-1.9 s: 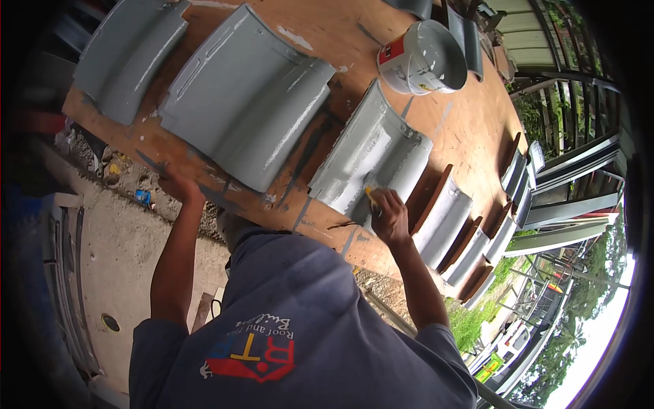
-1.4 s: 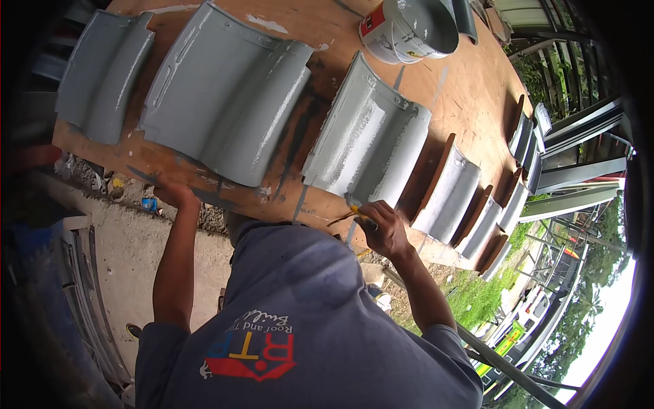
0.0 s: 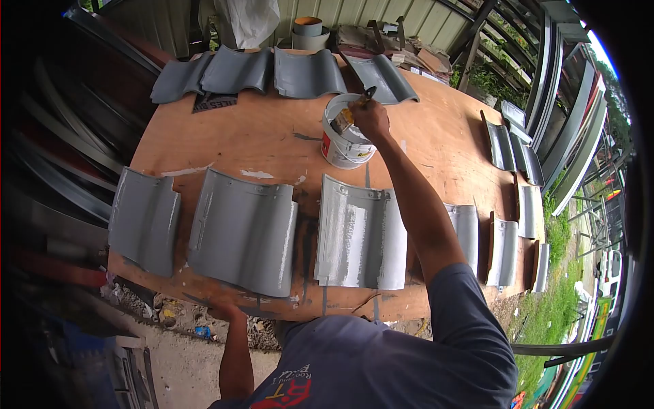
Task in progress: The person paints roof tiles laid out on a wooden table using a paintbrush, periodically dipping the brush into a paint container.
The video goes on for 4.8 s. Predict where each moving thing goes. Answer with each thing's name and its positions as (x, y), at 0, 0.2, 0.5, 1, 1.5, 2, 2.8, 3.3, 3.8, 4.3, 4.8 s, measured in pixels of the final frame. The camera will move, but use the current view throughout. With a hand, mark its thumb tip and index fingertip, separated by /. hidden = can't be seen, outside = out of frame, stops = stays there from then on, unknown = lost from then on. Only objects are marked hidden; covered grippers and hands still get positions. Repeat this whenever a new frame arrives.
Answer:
yellow-handled paintbrush: (354, 110) (362, 113) (409, 133) (361, 268) (371, 195) (359, 284) (364, 267) (355, 270) (349, 277) (366, 197) (353, 275)
right hand: (351, 102)/(359, 107) (362, 105)/(365, 113) (423, 131)/(419, 135) (366, 274)/(362, 268) (375, 198)/(374, 192) (363, 289)/(361, 282) (366, 271)/(364, 264) (359, 273)/(357, 266) (354, 278)/(349, 271) (367, 204)/(368, 198) (358, 278)/(354, 270)

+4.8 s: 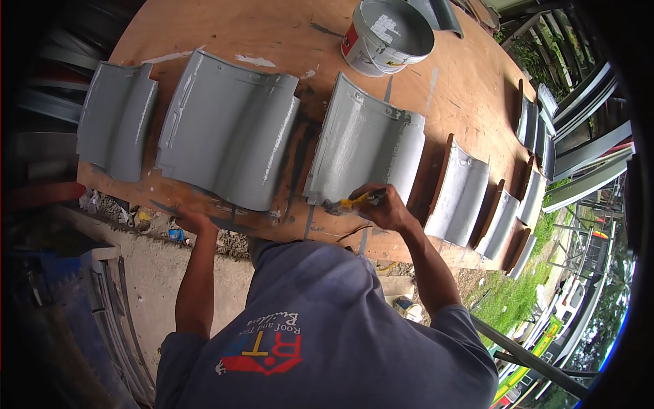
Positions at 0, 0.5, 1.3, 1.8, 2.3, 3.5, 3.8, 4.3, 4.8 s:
yellow-handled paintbrush: (352, 202) (393, 111) (375, 173) (398, 146) (369, 220) (339, 225) (360, 188) (459, 87) (399, 14)
left hand: (177, 202)/(184, 209) (176, 201)/(183, 206) (177, 202)/(185, 204) (178, 202)/(184, 202) (178, 202)/(184, 206) (176, 202)/(184, 195) (177, 202)/(185, 192) (173, 215)/(183, 195) (173, 214)/(183, 198)
right hand: (357, 207)/(354, 196) (392, 116)/(395, 109) (376, 185)/(377, 177) (399, 153)/(401, 144) (371, 231)/(372, 219) (343, 232)/(341, 221) (359, 196)/(362, 186) (459, 88)/(458, 86) (402, 4)/(409, 9)

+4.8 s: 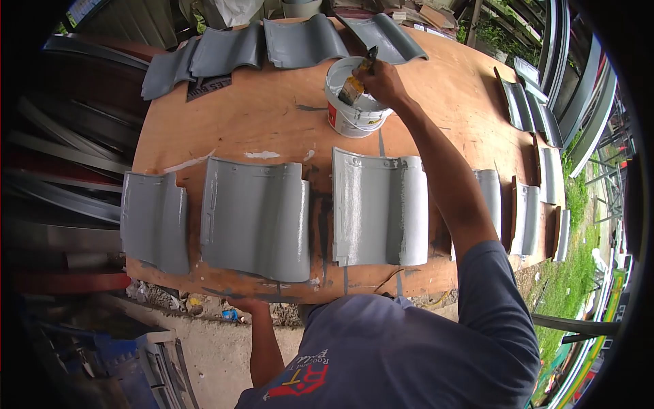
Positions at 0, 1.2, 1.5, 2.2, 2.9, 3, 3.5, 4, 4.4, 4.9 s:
yellow-handled paintbrush: (357, 79) (436, 179) (432, 254) (398, 152) (396, 150) (397, 142) (393, 149) (362, 143) (383, 144) (401, 146)
left hand: (226, 296)/(231, 281) (271, 300)/(278, 296) (262, 296)/(263, 297) (267, 299)/(276, 298) stops
right hand: (355, 70)/(363, 69) (438, 184)/(437, 175) (437, 261)/(433, 254) (395, 149)/(400, 149) (391, 147)/(397, 147) (398, 144)/(400, 144) (389, 152)/(395, 151) (359, 139)/(359, 135) (378, 145)/(384, 142) (398, 147)/(401, 144)

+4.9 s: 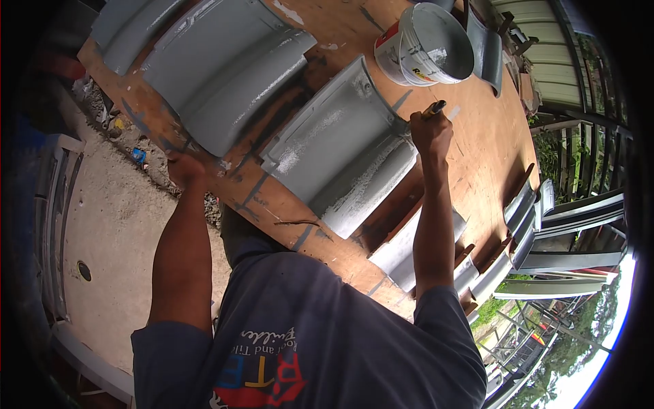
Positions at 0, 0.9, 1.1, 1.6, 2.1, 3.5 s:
yellow-handled paintbrush: (424, 116) (420, 117) (432, 118) (443, 126) (452, 158) (427, 181)
right hand: (421, 114)/(426, 114) (417, 111)/(422, 118) (427, 113)/(432, 122) (439, 121)/(442, 129) (451, 161)/(455, 157) (422, 186)/(428, 179)

